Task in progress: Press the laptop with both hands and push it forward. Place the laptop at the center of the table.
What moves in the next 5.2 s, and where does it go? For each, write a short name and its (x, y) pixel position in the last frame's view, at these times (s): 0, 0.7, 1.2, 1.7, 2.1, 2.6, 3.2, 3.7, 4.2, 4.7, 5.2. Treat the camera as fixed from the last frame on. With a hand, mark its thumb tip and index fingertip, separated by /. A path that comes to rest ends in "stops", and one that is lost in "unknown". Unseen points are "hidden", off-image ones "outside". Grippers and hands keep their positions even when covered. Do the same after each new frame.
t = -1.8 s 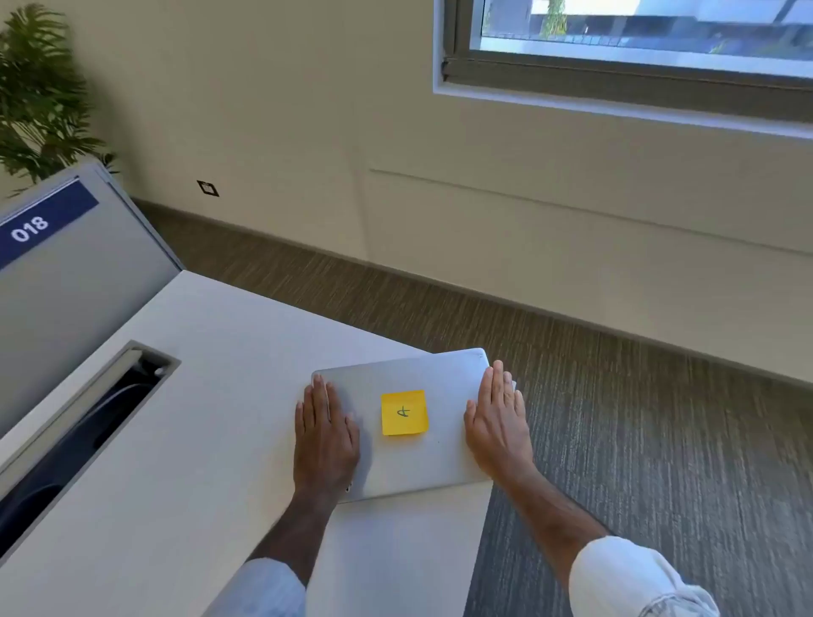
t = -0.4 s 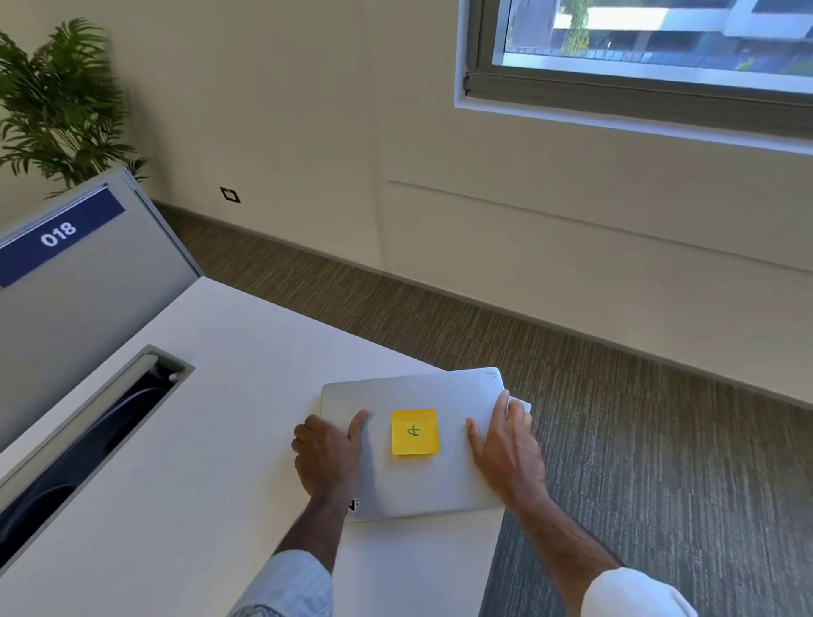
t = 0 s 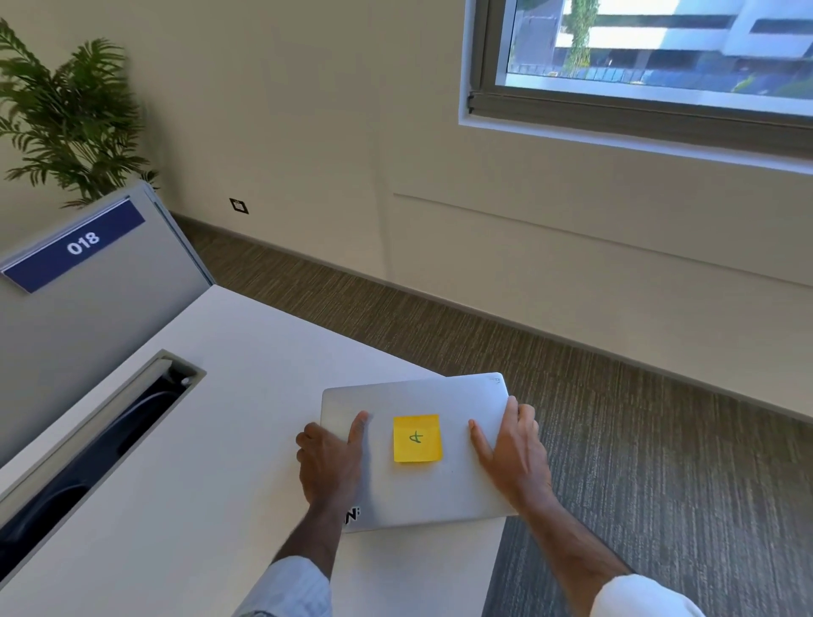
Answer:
closed silver laptop with yellow sticky note: (419, 449) (394, 451) (342, 464) (273, 481) (209, 512) (103, 588) outside outside outside outside outside
left hand: (366, 415)/(322, 439) (332, 418)/(286, 446) (273, 436)/(224, 471) (188, 463)/(143, 506) (105, 507)/(63, 561) outside outside outside outside outside outside
right hand: (475, 423)/(508, 410) (453, 418)/(487, 400) (402, 421)/(438, 391) (332, 425)/(371, 388) (267, 446)/(309, 403) (170, 500)/(220, 441) (37, 597)/(106, 515) outside/(6, 583) outside outside outside

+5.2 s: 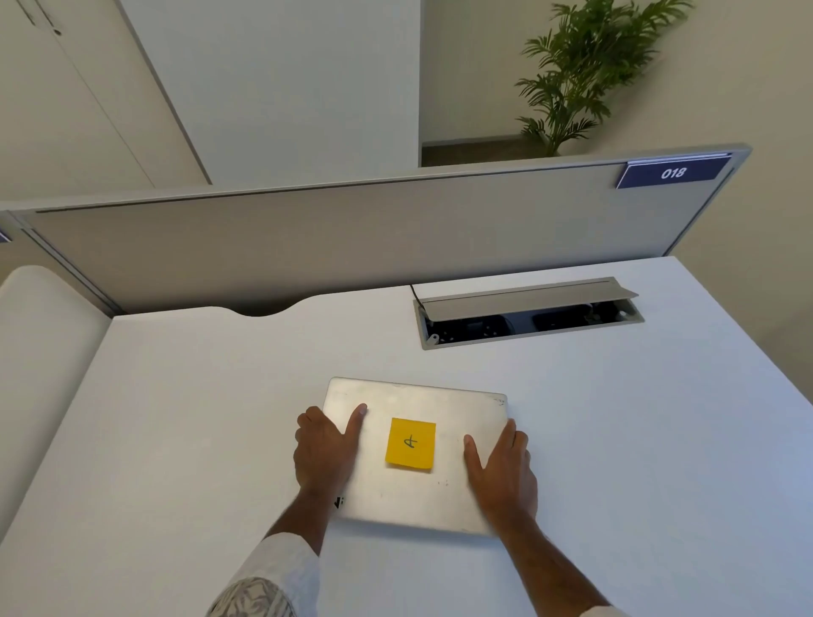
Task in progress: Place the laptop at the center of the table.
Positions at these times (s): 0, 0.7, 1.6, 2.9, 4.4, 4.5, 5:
left hand: (361, 407)/(324, 426) (365, 419)/(327, 435) (364, 424)/(328, 442) (363, 425)/(326, 445) (352, 441)/(315, 465) stops
right hand: (470, 440)/(511, 427) (470, 448)/(511, 435) (467, 448)/(505, 440) (467, 449)/(506, 439) (457, 436)/(490, 432) stops

